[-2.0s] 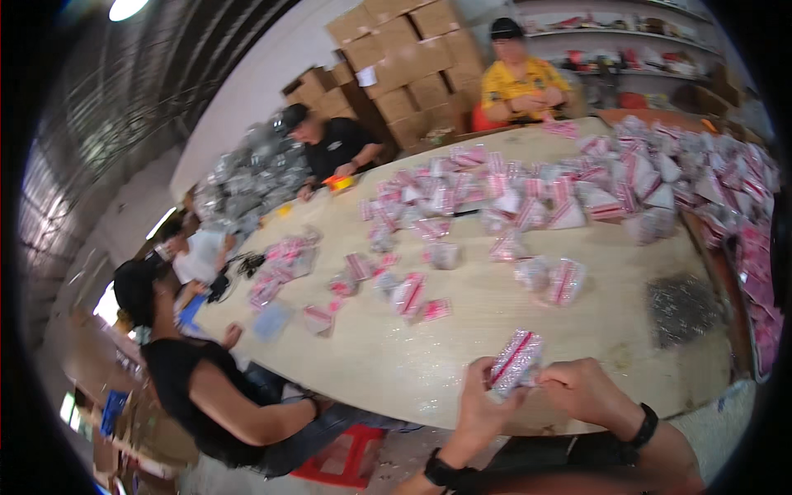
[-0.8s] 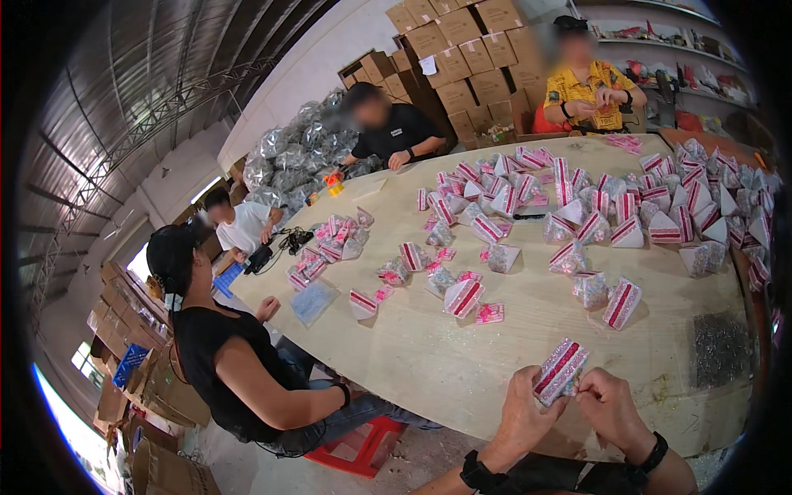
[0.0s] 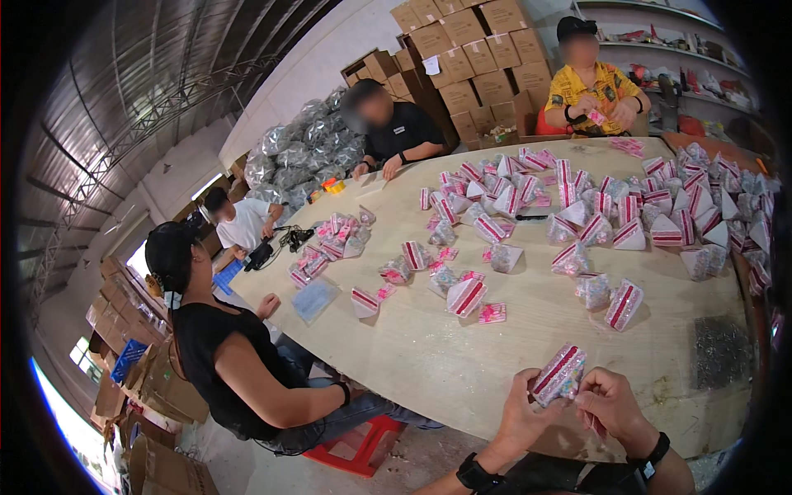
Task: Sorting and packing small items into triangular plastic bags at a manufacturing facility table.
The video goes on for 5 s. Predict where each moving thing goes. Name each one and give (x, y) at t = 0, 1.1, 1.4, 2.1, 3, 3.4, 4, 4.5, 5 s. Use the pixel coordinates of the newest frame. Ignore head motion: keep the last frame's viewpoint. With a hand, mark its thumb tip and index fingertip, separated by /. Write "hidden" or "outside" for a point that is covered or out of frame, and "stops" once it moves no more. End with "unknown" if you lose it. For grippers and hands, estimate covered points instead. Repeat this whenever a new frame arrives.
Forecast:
triangular cake-slice packet with pink tag: (558, 376) (530, 382) (515, 380) (395, 298) stops
left hand: (562, 399)/(538, 371) (523, 385)/(516, 369) (506, 386)/(501, 369) (432, 337)/(417, 322) (580, 343)/(581, 328) (557, 341)/(550, 338) (416, 459)/(419, 458) (519, 409)/(527, 407) (535, 400)/(542, 399)
right hand: (577, 397)/(584, 396) (599, 406)/(595, 407) (598, 407)/(594, 408) (597, 408)/(592, 409) (595, 412)/(589, 413) (598, 414)/(592, 414) (617, 408)/(614, 406) (617, 396)/(610, 398) (710, 370)/(709, 369)

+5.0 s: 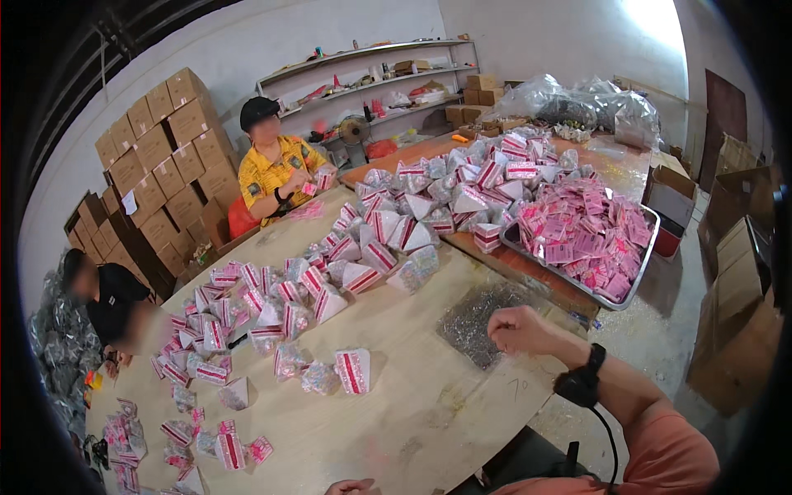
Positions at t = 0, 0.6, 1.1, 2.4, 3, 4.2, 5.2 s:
metal tray of pink cards: (582, 235) (582, 235) (582, 235) (601, 232) (366, 420) (392, 433) (389, 421)
triangular packet with red stripes: (230, 449) (230, 449) (230, 449) (230, 449) (230, 449) (230, 449) (210, 376)
left hand: (359, 491)/(364, 485) (350, 486)/(354, 482) (364, 473)/(367, 468) (596, 342)/(576, 320) outside (255, 494)/(248, 490) (240, 401)/(239, 380)
right hand: (493, 344)/(491, 344) (479, 328)/(478, 325) (600, 264)/(599, 261) (678, 256)/(671, 249) (517, 413)/(485, 414) (526, 442)/(501, 447) (515, 452)/(495, 475)

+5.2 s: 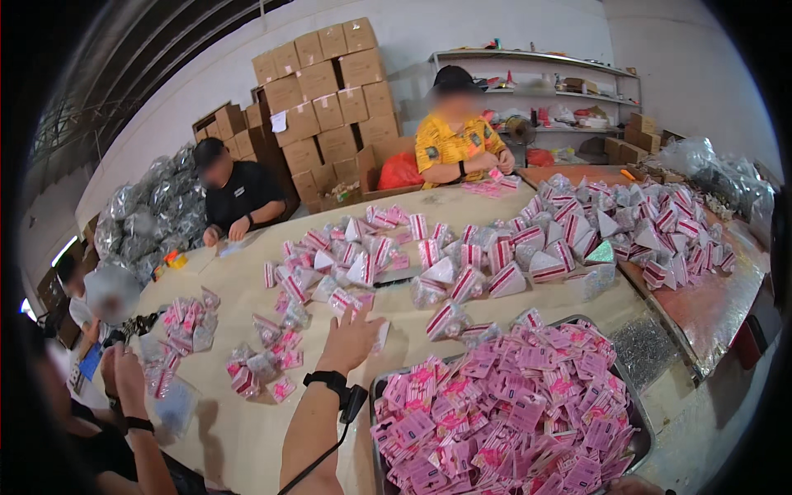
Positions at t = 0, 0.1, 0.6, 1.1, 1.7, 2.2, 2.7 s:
metal tray of pink cards: (507, 412) (507, 410) (509, 414) (510, 423) (446, 463) (355, 398) (419, 377)
triangular packet with red stripes: (346, 304) (348, 306) (328, 297) stops
white triangular packet: (376, 334) (377, 338) (289, 323) stops
left hand: (368, 340)/(379, 320) (369, 344)/(380, 330) (318, 382)/(315, 373) (376, 487)/(377, 479) outside (264, 481)/(260, 472) (310, 455)/(305, 446)
right hand: (608, 474)/(581, 492) (607, 475)/(580, 493) outside (653, 446)/(641, 450) (576, 472)/(575, 472) (467, 367)/(469, 373) (533, 352)/(535, 360)

